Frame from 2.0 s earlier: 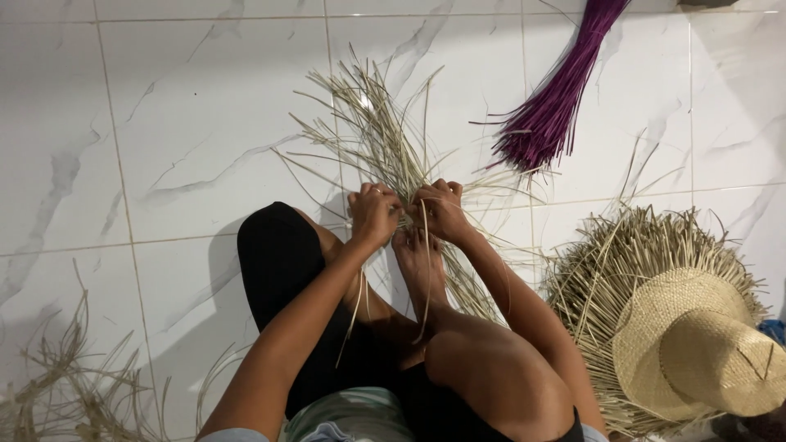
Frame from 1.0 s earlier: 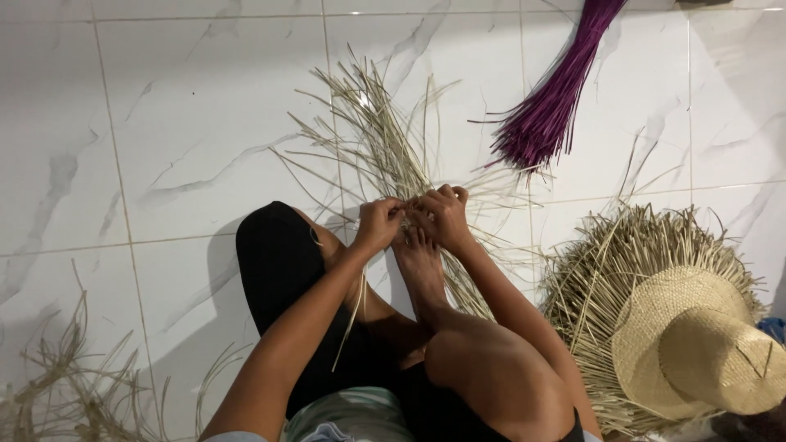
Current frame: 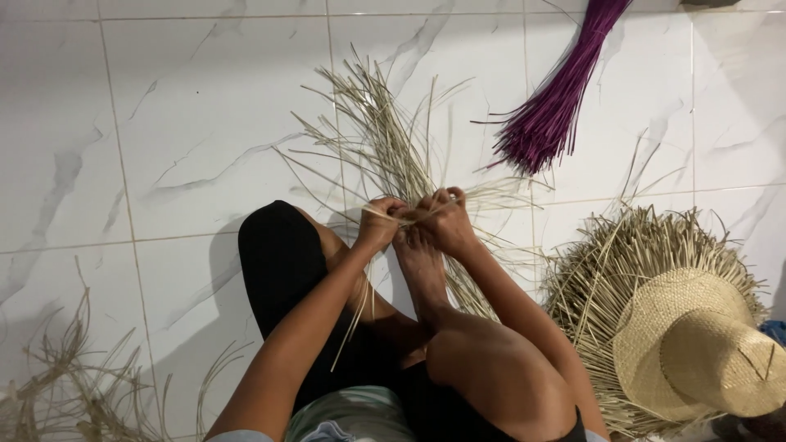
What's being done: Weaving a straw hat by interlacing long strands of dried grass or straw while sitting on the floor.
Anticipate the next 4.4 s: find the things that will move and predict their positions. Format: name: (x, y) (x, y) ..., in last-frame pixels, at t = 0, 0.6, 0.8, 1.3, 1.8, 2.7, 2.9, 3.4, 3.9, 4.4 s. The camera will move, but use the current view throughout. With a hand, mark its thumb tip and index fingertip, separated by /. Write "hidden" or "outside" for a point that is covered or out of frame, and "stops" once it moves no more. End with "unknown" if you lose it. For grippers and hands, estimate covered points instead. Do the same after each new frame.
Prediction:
left hand: (405, 211)/(407, 209) (403, 211)/(407, 209) (408, 212)/(410, 208) (404, 214)/(410, 206) (410, 212)/(411, 208) (411, 214)/(411, 214) (411, 210)/(412, 213) (415, 213)/(414, 212) (417, 212)/(410, 217) (409, 228)/(411, 212)
right hand: (415, 220)/(416, 220) (421, 203)/(421, 199) (413, 209)/(420, 207) (416, 216)/(419, 213) (416, 214)/(428, 216) (431, 197)/(432, 195) (427, 201)/(434, 199) (433, 205)/(436, 206) (416, 243)/(409, 239) (500, 271)/(489, 268)

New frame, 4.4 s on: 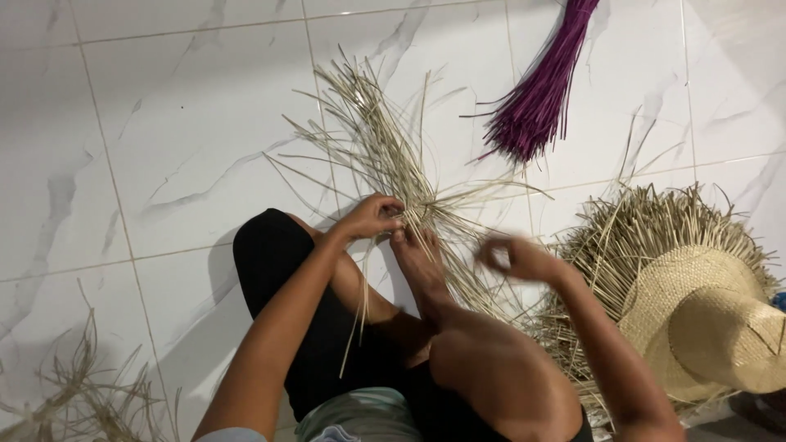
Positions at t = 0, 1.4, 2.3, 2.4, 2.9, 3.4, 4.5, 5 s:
left hand: (401, 228)/(402, 212) (394, 216)/(393, 217) (395, 212)/(396, 208) (395, 209)/(395, 206) (397, 202)/(392, 200) (393, 208)/(399, 210) (413, 194)/(402, 194) (424, 217)/(409, 208)
right hand: (493, 264)/(481, 263) (410, 218)/(412, 201) (413, 211)/(427, 212) (411, 221)/(421, 226) (406, 223)/(418, 229) (405, 223)/(417, 229) (405, 225)/(420, 226) (477, 321)/(470, 318)

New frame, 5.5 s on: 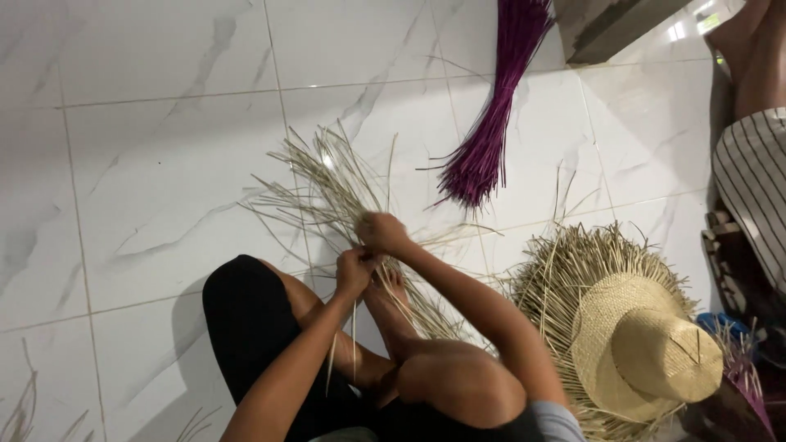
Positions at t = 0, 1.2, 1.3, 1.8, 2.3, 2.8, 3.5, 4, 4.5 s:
single purple straw strand: hidden (407, 223) (416, 225) (387, 243) (319, 214) (265, 233) (384, 212) (344, 202) (358, 155)
left hand: (381, 256)/(379, 258) (347, 273)/(348, 267) (347, 278)/(347, 277) (343, 286)/(346, 291) (135, 257)/(138, 254) (328, 255)/(331, 257) (331, 260)/(327, 262) (165, 245)/(174, 251) (368, 232)/(367, 230)
right hand: (357, 232)/(364, 227) (348, 266)/(356, 264) (348, 276)/(360, 276) (366, 256)/(370, 254) (476, 189)/(481, 186) (363, 217)/(344, 207) (339, 255)/(347, 251) (485, 183)/(489, 186) (388, 220)/(385, 208)

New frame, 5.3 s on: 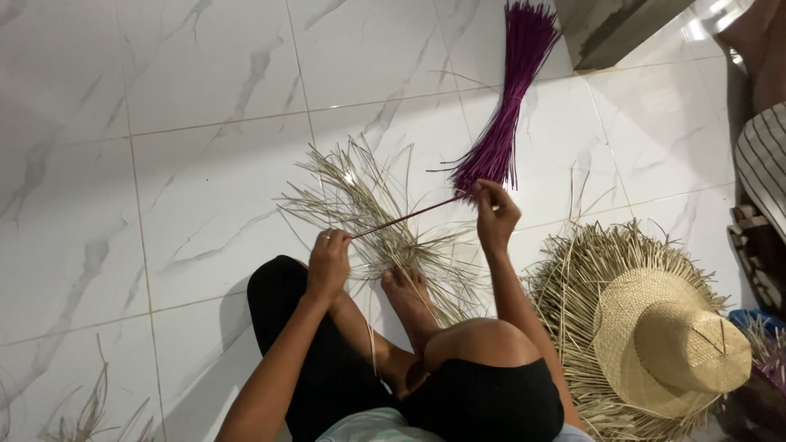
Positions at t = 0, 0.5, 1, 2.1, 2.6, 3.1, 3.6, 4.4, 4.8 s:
pale straw weaving with long loose ends: (398, 249) (398, 249) (403, 259) (408, 262) stops
single purple straw strand: (410, 215) (381, 236) (398, 268) (399, 275) (402, 279) (407, 271) (407, 272) (397, 281) (411, 273)
left hand: (350, 238)/(350, 239) (299, 240)/(304, 238) (397, 271)/(389, 269) (405, 277)/(402, 276) (400, 280)/(399, 280) (401, 276)/(398, 277) (404, 271)/(398, 277) (396, 279)/(385, 283) (401, 280)/(390, 284)
right hand: (475, 186)/(475, 182) (447, 239)/(443, 228) (403, 265)/(409, 265) (403, 274)/(406, 271) (410, 261)/(417, 266) (411, 285)/(411, 284) (413, 262)/(416, 263) (407, 286)/(411, 284) (404, 286)/(403, 279)

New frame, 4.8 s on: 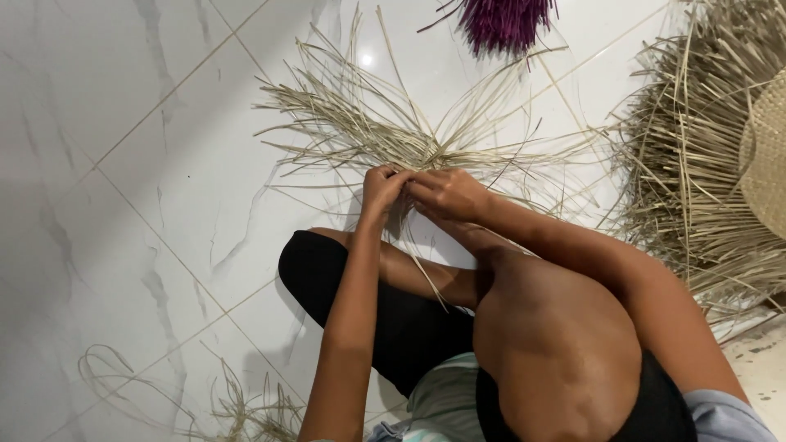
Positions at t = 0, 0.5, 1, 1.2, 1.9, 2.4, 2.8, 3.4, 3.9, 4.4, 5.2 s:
pale straw weaving with long loose ends: (420, 161) (422, 161) (416, 160) (415, 161) (414, 162) (415, 163) (415, 165) (414, 168) (414, 162) (407, 155) (403, 158)
single purple straw strand: (422, 169) (438, 147) (465, 125) (475, 133) (500, 156) (499, 158) (492, 158) (491, 127) (492, 119) (489, 111) (488, 118)
left hand: (419, 175)/(410, 183) (414, 170)/(407, 174) (412, 171)/(405, 180) (413, 173)/(405, 183) (405, 161)/(397, 163) (403, 164)/(402, 170) (405, 185)/(401, 186) (415, 183)/(412, 178) (413, 176)/(414, 172) (411, 164)/(413, 160) (410, 166)/(409, 165)
right hand: (416, 197)/(411, 188) (421, 198)/(426, 196) (423, 147)/(428, 147) (413, 164)/(418, 161) (423, 166)/(430, 167) (421, 168)/(434, 172) (424, 166)/(434, 163) (422, 170)/(427, 160) (422, 166)/(428, 154) (421, 166)/(406, 165) (403, 161)/(400, 151)

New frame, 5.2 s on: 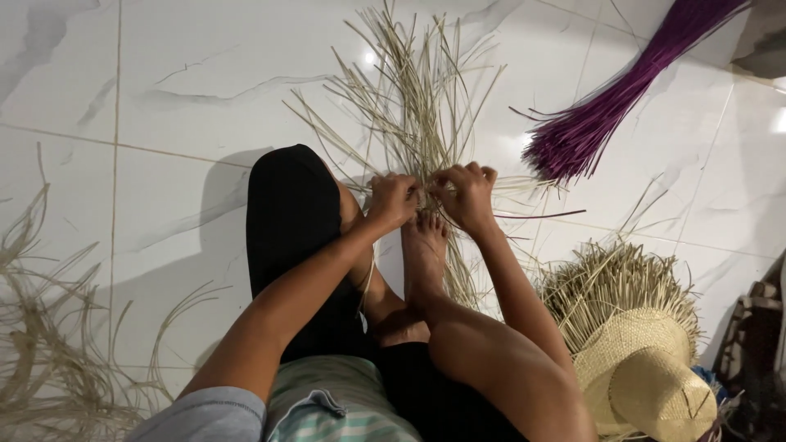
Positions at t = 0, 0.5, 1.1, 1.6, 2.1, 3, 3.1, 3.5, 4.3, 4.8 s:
pale straw weaving with long loose ends: (426, 184) (426, 185) (429, 186) (431, 186) (431, 186) (434, 188) (435, 187) (435, 189) (439, 191) (440, 194)
single purple straw strand: (508, 217) (506, 215) (509, 214) (507, 235) (509, 221) (511, 224) (510, 229) (509, 237) (446, 175) (428, 135)
right hand: (429, 188)/(435, 180) (432, 192)/(437, 191) (425, 191)/(438, 191) (433, 207)/(437, 207) (439, 190)/(445, 194) (437, 180)/(446, 179) (440, 189)/(446, 191) (442, 204)/(447, 205) (460, 169)/(451, 161) (423, 226)/(440, 221)

